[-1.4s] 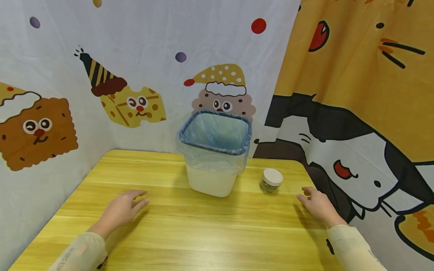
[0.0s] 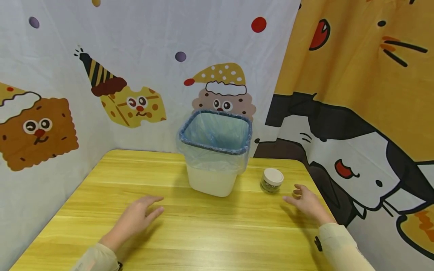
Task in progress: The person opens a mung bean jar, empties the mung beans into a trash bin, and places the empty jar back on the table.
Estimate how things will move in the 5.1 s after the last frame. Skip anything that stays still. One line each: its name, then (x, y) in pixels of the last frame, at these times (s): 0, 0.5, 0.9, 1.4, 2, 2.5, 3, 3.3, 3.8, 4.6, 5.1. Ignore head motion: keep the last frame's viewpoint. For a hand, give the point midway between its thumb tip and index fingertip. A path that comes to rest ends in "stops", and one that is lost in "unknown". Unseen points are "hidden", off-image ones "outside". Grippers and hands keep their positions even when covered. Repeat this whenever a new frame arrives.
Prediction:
small clear mung bean jar: (271, 181) (271, 181) (271, 181) (271, 181) (272, 182) (272, 182) (271, 181) (273, 181) (277, 176) (285, 165) (288, 164)
round white jar lid: (273, 175) (273, 175) (273, 175) (273, 175) (274, 175) (274, 175) (274, 176) (275, 175) (278, 171) (287, 160) (289, 158)
left hand: (164, 204) (170, 207) (175, 207) (183, 208) (184, 209) (184, 210) (183, 210) stops
right hand: (291, 192) (283, 188) (282, 185) (279, 182) (273, 182) (273, 181) (272, 180) (274, 179) (277, 175) (288, 165) (290, 163)

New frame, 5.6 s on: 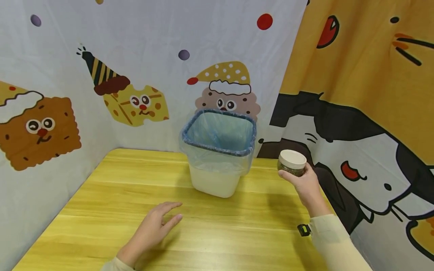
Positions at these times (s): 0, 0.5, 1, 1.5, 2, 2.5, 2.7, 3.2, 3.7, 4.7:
small clear mung bean jar: (291, 165) (289, 167) (284, 172) (276, 176) (269, 181) (263, 183) (262, 184) (258, 186) (255, 189) (247, 193)
round white jar lid: (293, 158) (292, 159) (286, 165) (278, 169) (270, 174) (264, 175) (263, 176) (259, 178) (256, 180) (247, 185)
right hand: (290, 164) (288, 165) (281, 172) (273, 176) (267, 180) (262, 183) (260, 184) (256, 186) (253, 188) (244, 193)

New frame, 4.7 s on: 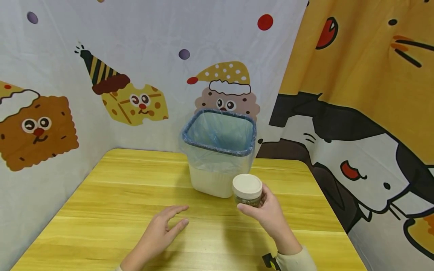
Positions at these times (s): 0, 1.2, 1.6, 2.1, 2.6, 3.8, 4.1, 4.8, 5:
small clear mung bean jar: (248, 193) (229, 205) (226, 206) (225, 209) (225, 209) (227, 208) (226, 210) (228, 204) (229, 203)
round white jar lid: (248, 185) (226, 197) (223, 197) (222, 198) (221, 200) (223, 199) (222, 202) (223, 195) (223, 194)
left hand: (189, 215) (195, 204) (205, 199) (219, 198) (225, 198) (224, 196) (224, 199) (226, 193) (225, 193)
right hand: (245, 193) (226, 204) (222, 207) (220, 208) (219, 208) (222, 207) (220, 211) (222, 201) (223, 200)

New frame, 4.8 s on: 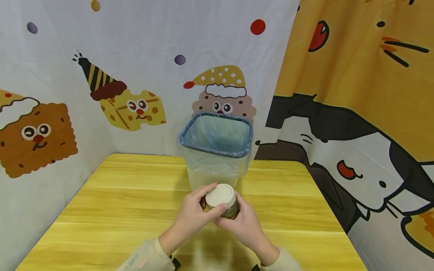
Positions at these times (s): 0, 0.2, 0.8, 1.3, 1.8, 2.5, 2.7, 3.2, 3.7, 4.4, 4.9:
round white jar lid: (220, 196) (220, 195) (220, 198) (218, 199) (212, 191) (210, 191) (210, 191) (209, 193) (208, 194) (204, 196) (199, 198)
left hand: (223, 194) (222, 194) (223, 197) (222, 196) (216, 189) (213, 189) (213, 189) (213, 191) (212, 192) (208, 195) (203, 198)

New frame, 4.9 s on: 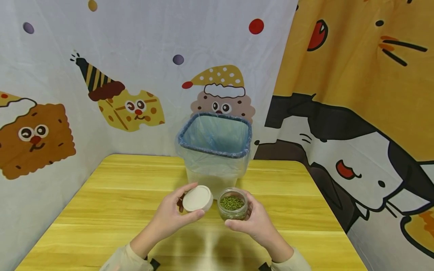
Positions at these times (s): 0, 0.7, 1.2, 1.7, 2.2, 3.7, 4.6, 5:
small clear mung bean jar: (233, 205) (236, 205) (241, 204) (244, 204) (245, 204) (249, 203) (251, 202) (253, 202)
round white jar lid: (197, 199) (183, 204) (175, 203) (162, 199) (150, 197) (141, 198) stops
left hand: (202, 199) (187, 204) (178, 202) (164, 198) (151, 196) (141, 199) (141, 193) (152, 183)
right hand: (229, 205) (232, 205) (237, 204) (241, 204) (241, 204) (246, 203) (248, 202) (250, 202)

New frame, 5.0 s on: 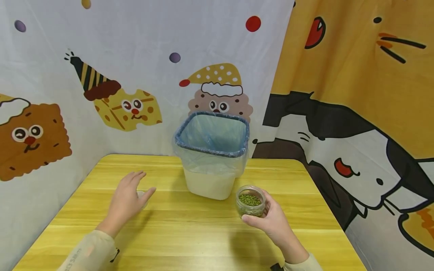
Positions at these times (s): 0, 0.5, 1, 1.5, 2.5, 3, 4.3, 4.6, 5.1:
small clear mung bean jar: (251, 202) (250, 202) (256, 201) (267, 193) (276, 115) (258, 109) (243, 109) stops
left hand: (149, 183) (174, 167) (206, 158) (210, 161) (209, 164) stops
right hand: (248, 201) (248, 202) (253, 200) (265, 192) (273, 117) (259, 110) (246, 110) stops

